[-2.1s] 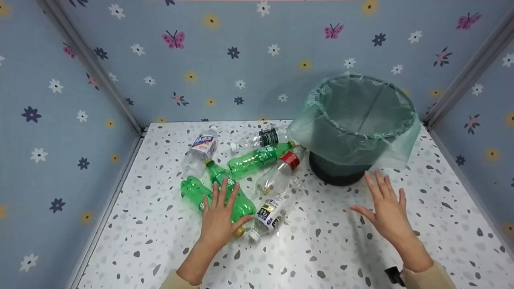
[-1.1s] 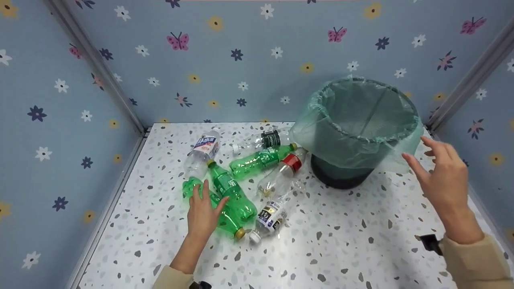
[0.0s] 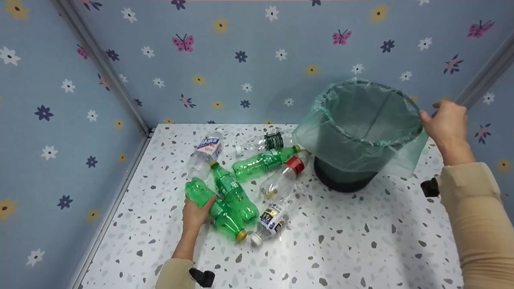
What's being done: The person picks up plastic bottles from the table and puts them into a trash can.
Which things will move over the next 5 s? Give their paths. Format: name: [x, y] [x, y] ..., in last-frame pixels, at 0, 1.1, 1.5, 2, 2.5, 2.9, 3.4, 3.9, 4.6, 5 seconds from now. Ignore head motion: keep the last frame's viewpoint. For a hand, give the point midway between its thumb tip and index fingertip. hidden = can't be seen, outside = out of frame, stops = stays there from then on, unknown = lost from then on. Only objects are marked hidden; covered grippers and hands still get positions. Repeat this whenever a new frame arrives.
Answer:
large green plastic bottle: [214, 210] [214, 209] [209, 208] [213, 192] [228, 169] [245, 147] [269, 108] [295, 78] [324, 75] [333, 86]
left hand: [197, 191] [198, 198] [191, 196] [196, 180] [214, 160] [230, 138] [255, 102] [284, 76] [317, 74] [325, 82]
right hand: [421, 105] [409, 112] [412, 112] [412, 112] [410, 114] [410, 119] stops

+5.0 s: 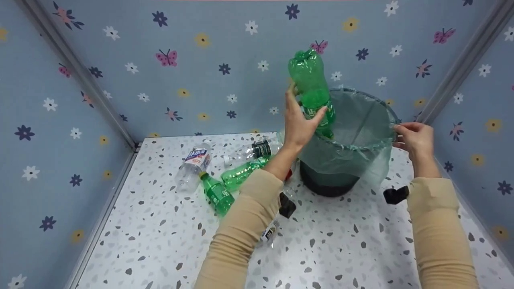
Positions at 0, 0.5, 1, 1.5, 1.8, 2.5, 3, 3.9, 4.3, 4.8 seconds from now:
large green plastic bottle: [313, 93] [358, 143] stops
clear bottle with white cap and white label: [271, 231] [271, 231] [271, 231] [271, 231] [271, 231] [271, 231] [271, 217] [272, 213] [270, 207] [269, 197]
left hand: [304, 90] [305, 95] [296, 118] [282, 147] [275, 167] [266, 204] [265, 211] [265, 213] [262, 209] [259, 196]

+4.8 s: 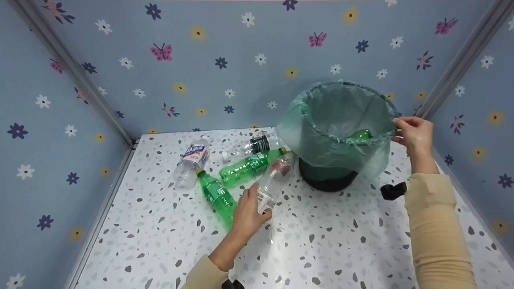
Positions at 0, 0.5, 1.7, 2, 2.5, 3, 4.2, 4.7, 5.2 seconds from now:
clear bottle with white cap and white label: [266, 197] [265, 178] [306, 120] [314, 114] [327, 100] [330, 101] [338, 138] stops
left hand: [258, 193] [257, 176] [293, 121] [302, 113] [318, 99] [325, 95] [300, 106] [268, 130] [240, 149]

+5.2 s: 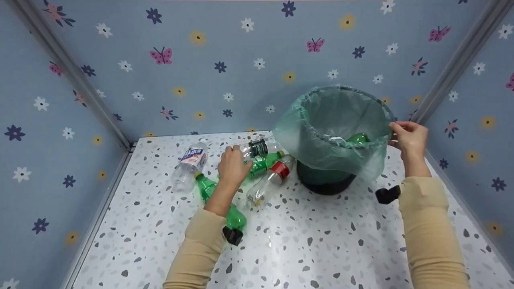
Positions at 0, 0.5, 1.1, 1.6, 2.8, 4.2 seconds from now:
green soda bottle with yellow cap: [221, 204] [221, 204] [222, 205] [223, 203] [226, 199] [267, 168]
left hand: [239, 152] [222, 171] [210, 184] [210, 192] [210, 190] [251, 157]

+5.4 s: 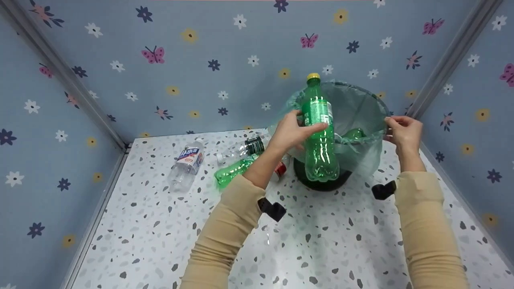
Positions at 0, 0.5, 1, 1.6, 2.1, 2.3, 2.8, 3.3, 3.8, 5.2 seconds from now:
green soda bottle with yellow cap: [319, 130] [336, 122] [348, 124] stops
clear bottle with red label: [279, 170] [279, 170] [279, 170] [279, 170] [279, 170] [279, 170] [279, 170] [279, 170] [266, 174] [265, 174]
left hand: [309, 115] [324, 106] [325, 100] [320, 105] [295, 112] [286, 119] [272, 144] [265, 163] [264, 174] [256, 178]

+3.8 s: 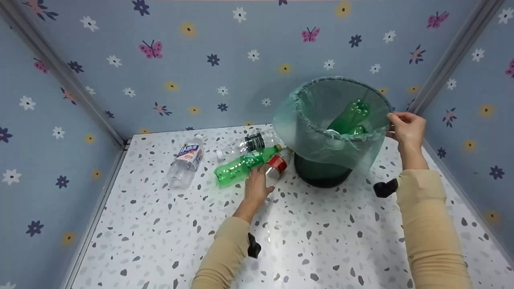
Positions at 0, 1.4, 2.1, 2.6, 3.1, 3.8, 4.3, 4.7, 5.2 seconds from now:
clear bottle with red label: [268, 173] [266, 172] [253, 161] [246, 147] [253, 135] [288, 112] [311, 104] [320, 104] [322, 109]
left hand: [264, 171] [257, 175] [241, 168] [232, 158] [239, 146] [270, 122] [294, 111] [306, 108] [314, 94]

